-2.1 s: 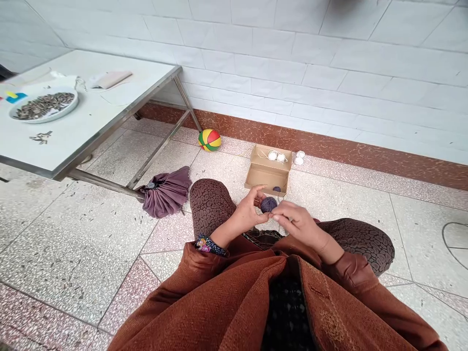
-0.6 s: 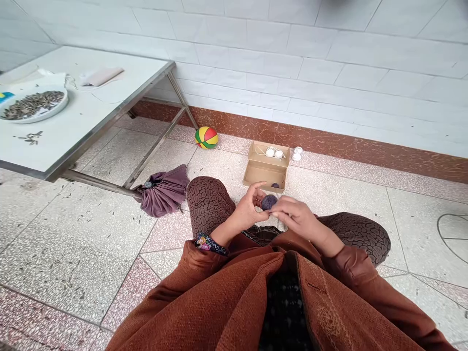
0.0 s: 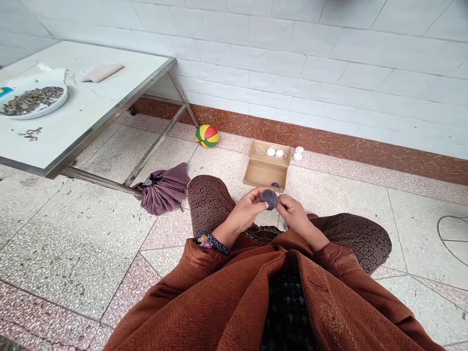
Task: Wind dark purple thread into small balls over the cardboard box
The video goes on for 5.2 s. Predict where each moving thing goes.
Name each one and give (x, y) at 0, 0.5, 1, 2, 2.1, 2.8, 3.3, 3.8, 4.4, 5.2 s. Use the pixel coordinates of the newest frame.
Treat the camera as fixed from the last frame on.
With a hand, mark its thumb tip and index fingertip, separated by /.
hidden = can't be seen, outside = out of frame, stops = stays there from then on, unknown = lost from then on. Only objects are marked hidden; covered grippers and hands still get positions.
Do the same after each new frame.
large dark purple yarn ball: (268, 199) (269, 201) (267, 202) (267, 198) (265, 197) (266, 194) (280, 217) (263, 197) (263, 196) (267, 196)
left hand: (271, 206)/(271, 193) (272, 205)/(275, 190) (275, 209)/(275, 191) (270, 202)/(271, 189) (270, 203)/(267, 188) (268, 197)/(264, 192) (283, 222)/(281, 214) (269, 205)/(261, 191) (269, 206)/(259, 187) (268, 202)/(262, 184)
right hand: (274, 203)/(275, 208) (276, 210)/(278, 216) (277, 213)/(279, 218) (274, 211)/(274, 216) (274, 216)/(273, 220) (268, 208)/(268, 213) (284, 176)/(281, 184) (265, 217)/(267, 222) (263, 216)/(264, 221) (268, 201)/(267, 206)

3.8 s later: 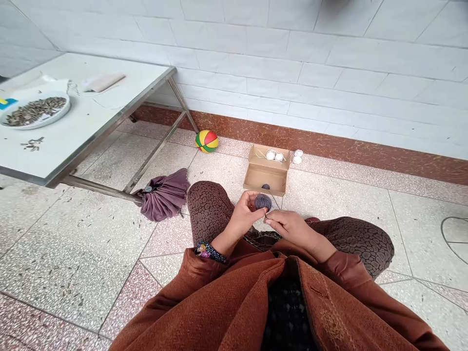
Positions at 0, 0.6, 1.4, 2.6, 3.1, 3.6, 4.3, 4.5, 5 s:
large dark purple yarn ball: (263, 203) (263, 202) (266, 202) (264, 206) (275, 218) (265, 207) (268, 180) (272, 178) (273, 161)
left hand: (269, 211)/(261, 196) (269, 212)/(259, 192) (268, 208)/(262, 189) (268, 216)/(260, 190) (273, 226)/(276, 200) (267, 214)/(263, 193) (268, 184)/(267, 168) (271, 183)/(271, 164) (273, 165)/(276, 147)
right hand: (265, 223)/(267, 229) (264, 222)/(264, 227) (268, 206)/(267, 212) (271, 222)/(270, 226) (277, 205)/(276, 209) (272, 220)/(269, 224) (273, 194)/(270, 198) (277, 188)/(274, 190) (285, 162)/(283, 167)

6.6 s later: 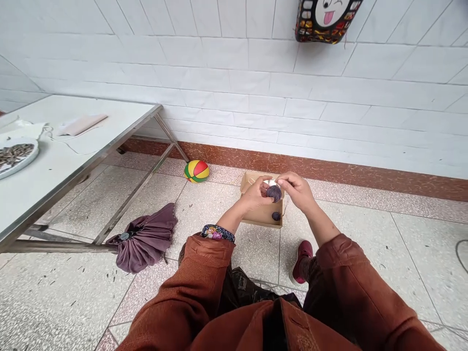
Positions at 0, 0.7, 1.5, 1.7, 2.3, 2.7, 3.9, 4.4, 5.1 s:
large dark purple yarn ball: (273, 193) (270, 189) (272, 191) (264, 186) (273, 194) (266, 188) (269, 189) (259, 182) (271, 194)
left hand: (275, 202)/(273, 180) (274, 198)/(267, 178) (272, 198)/(273, 182) (265, 190)/(266, 182) (273, 199)/(273, 183) (266, 191)/(266, 183) (268, 191)/(272, 182) (259, 184)/(258, 179) (269, 196)/(272, 184)
right hand: (279, 181)/(277, 185) (272, 203)/(270, 206) (278, 188)/(277, 192) (271, 195)/(271, 200) (278, 183)/(277, 187) (273, 190)/(272, 194) (274, 185)/(273, 186) (265, 200)/(263, 202) (275, 184)/(275, 186)

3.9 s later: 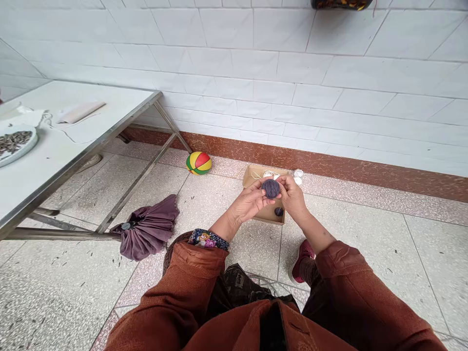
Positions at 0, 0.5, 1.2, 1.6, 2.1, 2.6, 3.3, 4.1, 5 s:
large dark purple yarn ball: (271, 188) (259, 179) (272, 194) (255, 178) (261, 185) (272, 195) (256, 184) (264, 186) (275, 197)
left hand: (268, 191)/(273, 179) (259, 182)/(259, 175) (269, 195)/(274, 182) (255, 181)/(254, 175) (264, 188)/(263, 180) (269, 197)/(273, 188) (259, 190)/(255, 178) (263, 193)/(264, 180) (272, 202)/(277, 184)
right hand: (277, 183)/(275, 184) (265, 199)/(263, 201) (277, 182)/(277, 184) (268, 190)/(269, 193) (272, 190)/(270, 191) (278, 181)/(278, 185) (258, 207)/(262, 213) (270, 189)/(269, 194) (278, 183)/(278, 189)

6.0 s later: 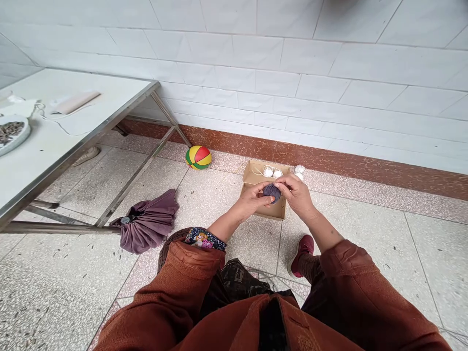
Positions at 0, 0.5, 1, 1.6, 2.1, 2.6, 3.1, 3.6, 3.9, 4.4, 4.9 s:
large dark purple yarn ball: (271, 193) (273, 193) (259, 184) (270, 195) (269, 192) (256, 184) (275, 199) (256, 182) (270, 197) (264, 182) (270, 195)
left hand: (276, 199)/(277, 185) (271, 198)/(276, 184) (265, 191)/(261, 178) (274, 199)/(275, 188) (271, 195)/(273, 184) (261, 187)/(256, 178) (278, 204)/(276, 181) (262, 186)/(260, 176) (274, 203)/(273, 183) (266, 188)/(266, 176) (273, 203)/(275, 185)
right hand: (277, 182)/(275, 187) (276, 183)/(274, 187) (262, 201)/(261, 203) (272, 189)/(271, 193) (275, 182)/(274, 185) (263, 202)/(263, 204) (276, 184)/(276, 188) (264, 201)/(265, 205) (274, 186)/(275, 188) (270, 193)/(269, 196) (276, 182)/(276, 186)

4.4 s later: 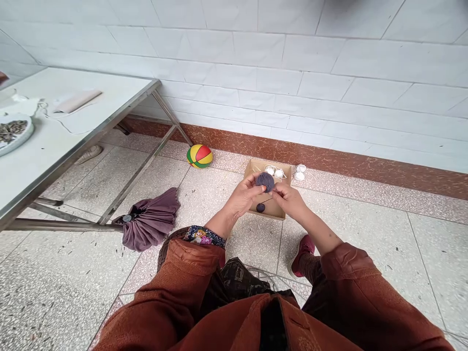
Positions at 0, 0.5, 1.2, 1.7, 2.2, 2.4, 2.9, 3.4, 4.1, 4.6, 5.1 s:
large dark purple yarn ball: (265, 182) (270, 195) (258, 180) (261, 182) (276, 194) (277, 194) (257, 183) (276, 193) (272, 195) (261, 181) (277, 197)
left hand: (266, 188)/(266, 176) (273, 203)/(276, 184) (266, 186)/(262, 173) (265, 183)/(261, 174) (278, 198)/(278, 185) (275, 197)/(279, 181) (262, 188)/(260, 176) (275, 199)/(279, 180) (273, 201)/(274, 181) (264, 185)/(263, 176) (275, 203)/(281, 181)
right hand: (270, 193)/(270, 196) (276, 182)/(277, 186) (265, 199)/(264, 203) (265, 202)/(265, 206) (280, 182)/(281, 186) (279, 180)/(279, 185) (261, 203)/(260, 207) (279, 182)/(277, 188) (280, 180)/(279, 185) (264, 204)/(264, 209) (279, 181)/(280, 188)

